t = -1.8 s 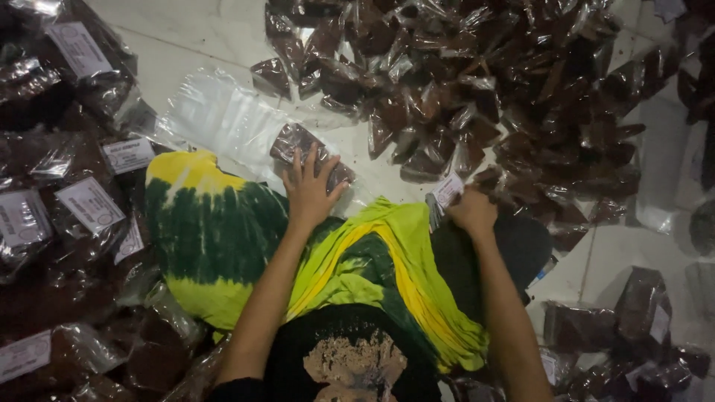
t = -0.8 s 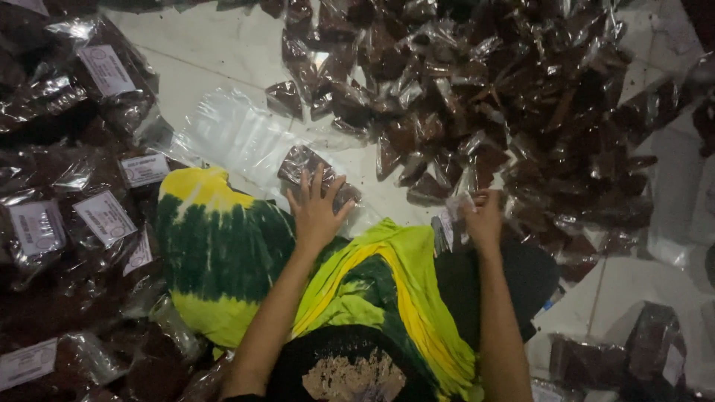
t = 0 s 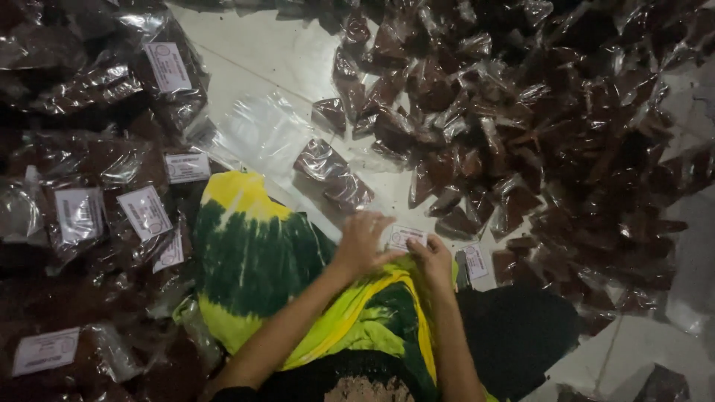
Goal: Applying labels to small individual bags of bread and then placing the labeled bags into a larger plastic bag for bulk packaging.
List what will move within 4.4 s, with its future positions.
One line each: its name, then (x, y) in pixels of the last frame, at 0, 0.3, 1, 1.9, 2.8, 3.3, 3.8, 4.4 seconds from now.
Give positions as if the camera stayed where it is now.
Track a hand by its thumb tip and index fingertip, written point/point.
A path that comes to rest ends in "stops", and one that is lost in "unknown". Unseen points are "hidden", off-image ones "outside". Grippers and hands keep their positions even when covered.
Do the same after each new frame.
white printed paper label: (407, 238) (405, 240) (352, 189) hidden (357, 212) stops
small wrapped brown bread packet: hidden hidden hidden (379, 168) (401, 295) (352, 271) (394, 304) (395, 307)
left hand: (403, 253)/(394, 214) (402, 243)/(387, 245) (344, 168)/(332, 140) (363, 182)/(364, 163) (400, 269)/(392, 285) (326, 236)/(334, 247) (405, 314)/(392, 299) (395, 301)/(387, 298)
right hand: (408, 239)/(417, 239) (409, 248)/(413, 248) (354, 208)/(359, 209) (428, 181)/(459, 169) (451, 271)/(462, 268) (394, 326)/(394, 326) (407, 296)/(414, 292) (405, 296)/(409, 294)

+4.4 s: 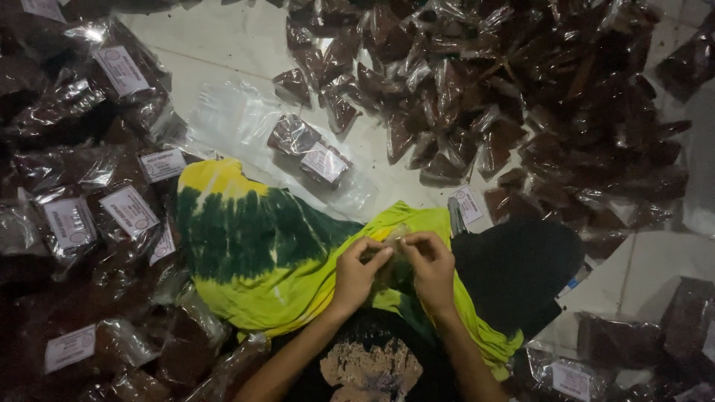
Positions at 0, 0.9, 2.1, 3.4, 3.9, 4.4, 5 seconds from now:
large clear bag filled with bread packets: (309, 151) (309, 151) (309, 151) (309, 151) (309, 151) (324, 180) (324, 187)
white printed paper label: (324, 162) (324, 162) (324, 162) (324, 162) (324, 162) (345, 188) (347, 188)
small metal stapler with pink tip: (456, 216) (457, 203) hidden (475, 209) stops
small wrapped brown bread packet: (393, 257) (390, 262) (390, 251) (325, 217) hidden hidden hidden
small wrapped brown bread packet: (442, 169) (442, 169) (442, 169) (408, 192) (410, 177) (366, 223) (366, 217)
left hand: (393, 251)/(387, 251) (390, 244)/(390, 240) (391, 236)/(387, 237) (316, 195)/(313, 192) (367, 216)/(355, 192) (359, 222)/(358, 223) (392, 245)/(389, 238)
right hand: (400, 243)/(403, 241) (454, 213)/(461, 214) (456, 187)/(466, 200) (404, 196)/(406, 189) (396, 187)/(427, 157) (363, 212)/(361, 213) (363, 220)/(360, 214)

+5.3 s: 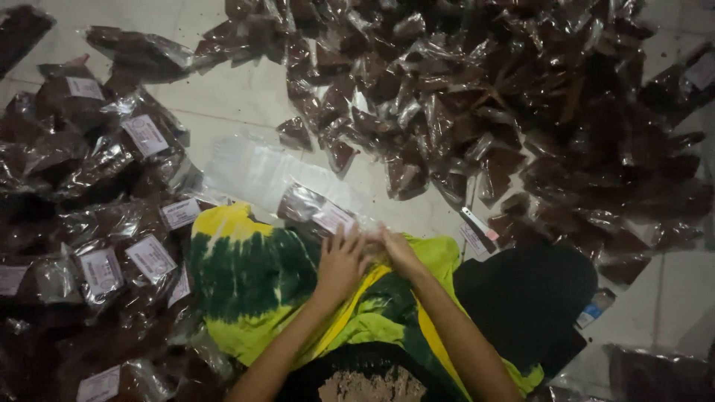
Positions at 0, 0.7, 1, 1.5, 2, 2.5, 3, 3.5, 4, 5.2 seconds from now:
large clear bag filled with bread packets: (327, 218) (394, 288) (383, 290) (383, 279) (401, 265) (382, 258) (385, 261) (378, 252) (381, 253) (371, 256)
left hand: (368, 257)/(364, 236) (414, 288)/(411, 273) (396, 294)/(402, 266) (393, 261)/(388, 268) (410, 264)/(402, 261) (407, 271)/(390, 242) (410, 302)/(396, 260) (388, 267)/(383, 257) (382, 257)/(382, 270) (382, 251)/(374, 250)
right hand: (369, 224)/(365, 236) (457, 274)/(495, 184) (447, 289)/(472, 234) (441, 257)/(445, 279) (409, 272)/(425, 220) (398, 271)/(399, 262) (403, 231)/(405, 262) (391, 266)/(397, 234) (389, 279)/(387, 242) (476, 224)/(486, 227)

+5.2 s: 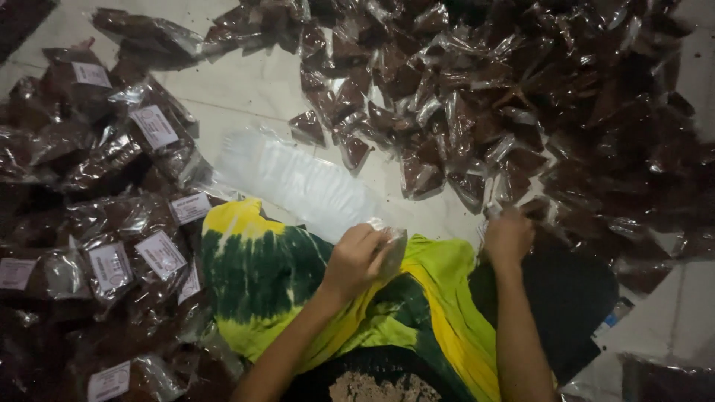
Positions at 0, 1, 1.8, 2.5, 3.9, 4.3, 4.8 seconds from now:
large clear bag filled with bread packets: (383, 248) (398, 244) (267, 362) hidden hidden hidden hidden
small metal stapler with pink tip: (492, 214) (415, 204) (486, 193) (483, 220) stops
left hand: (394, 243)/(386, 242) (401, 230)/(402, 226) (270, 375)/(270, 364) (346, 213)/(334, 195) (374, 250)/(369, 244) (375, 246)/(370, 239) (369, 243)/(365, 244)
right hand: (491, 214)/(502, 217) (396, 192)/(408, 212) (472, 200)/(498, 194) (286, 115)/(295, 97) (372, 230)/(371, 223) (378, 238)/(381, 218) (376, 237)/(374, 229)

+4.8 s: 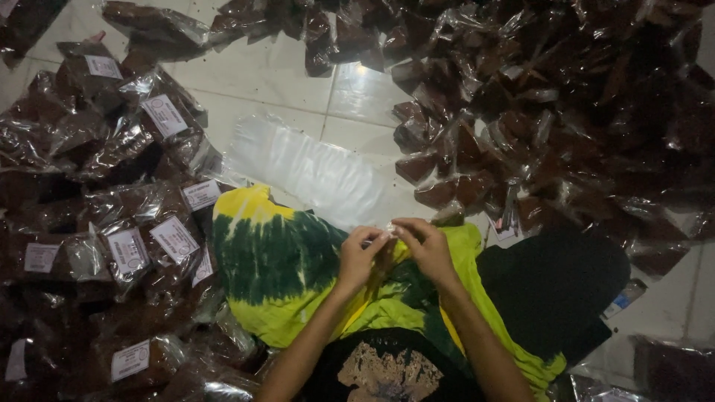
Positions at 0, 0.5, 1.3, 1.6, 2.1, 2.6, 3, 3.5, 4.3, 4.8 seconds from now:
small metal stapler with pink tip: (508, 216) (492, 215) (455, 213) (426, 223) (497, 197) (521, 220) stops
small wrapped brown bread packet: (385, 250) (385, 258) (400, 258) (398, 260) (401, 260) hidden hidden hidden hidden hidden
small wrapped brown bread packet: hidden hidden hidden hidden hidden hidden (456, 192) (466, 185) (436, 198) (439, 196)
left hand: (389, 237)/(385, 239) (387, 240)/(382, 236) (399, 244)/(396, 239) (403, 244)/(396, 243) (394, 236)/(400, 239) (379, 214)/(370, 195) (383, 218)/(374, 207) (432, 170)/(429, 136) (404, 240)/(404, 224) (400, 217)/(370, 213)
right hand: (396, 232)/(394, 224) (475, 210)/(482, 206) (466, 193)/(458, 206) (408, 211)/(405, 232) (486, 200)/(508, 197) (421, 212)/(439, 195) (468, 216)/(474, 198) (455, 184)/(462, 183) (407, 199)/(452, 175) (419, 194)/(461, 177)

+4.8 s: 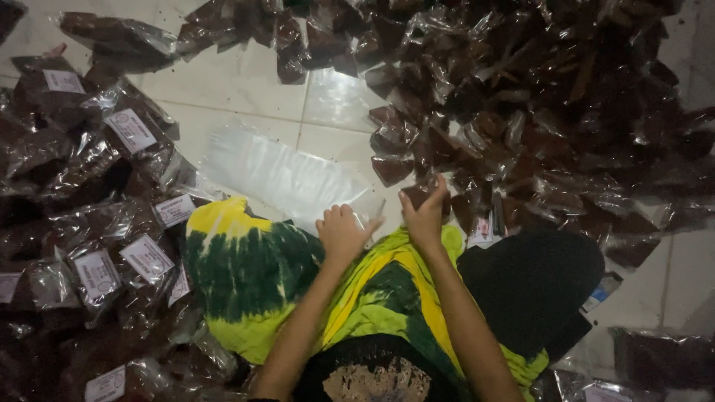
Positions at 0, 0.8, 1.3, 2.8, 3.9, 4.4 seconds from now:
small wrapped brown bread packet: (419, 195) (420, 193) (427, 196) (398, 209) (378, 214) (364, 207)
large clear plastic bag: (290, 179) (295, 183) (310, 200) (326, 193) (308, 185) (301, 177)
left hand: (381, 218)/(351, 216) (379, 226)/(375, 225) (286, 189)/(287, 205) (355, 195)/(344, 198) (362, 223)/(359, 223) (376, 226)/(372, 223)
right hand: (399, 194)/(439, 176) (403, 196)/(438, 174) (405, 197)/(442, 172) (393, 217)/(403, 188) (383, 216)/(384, 205) (371, 214)/(374, 210)

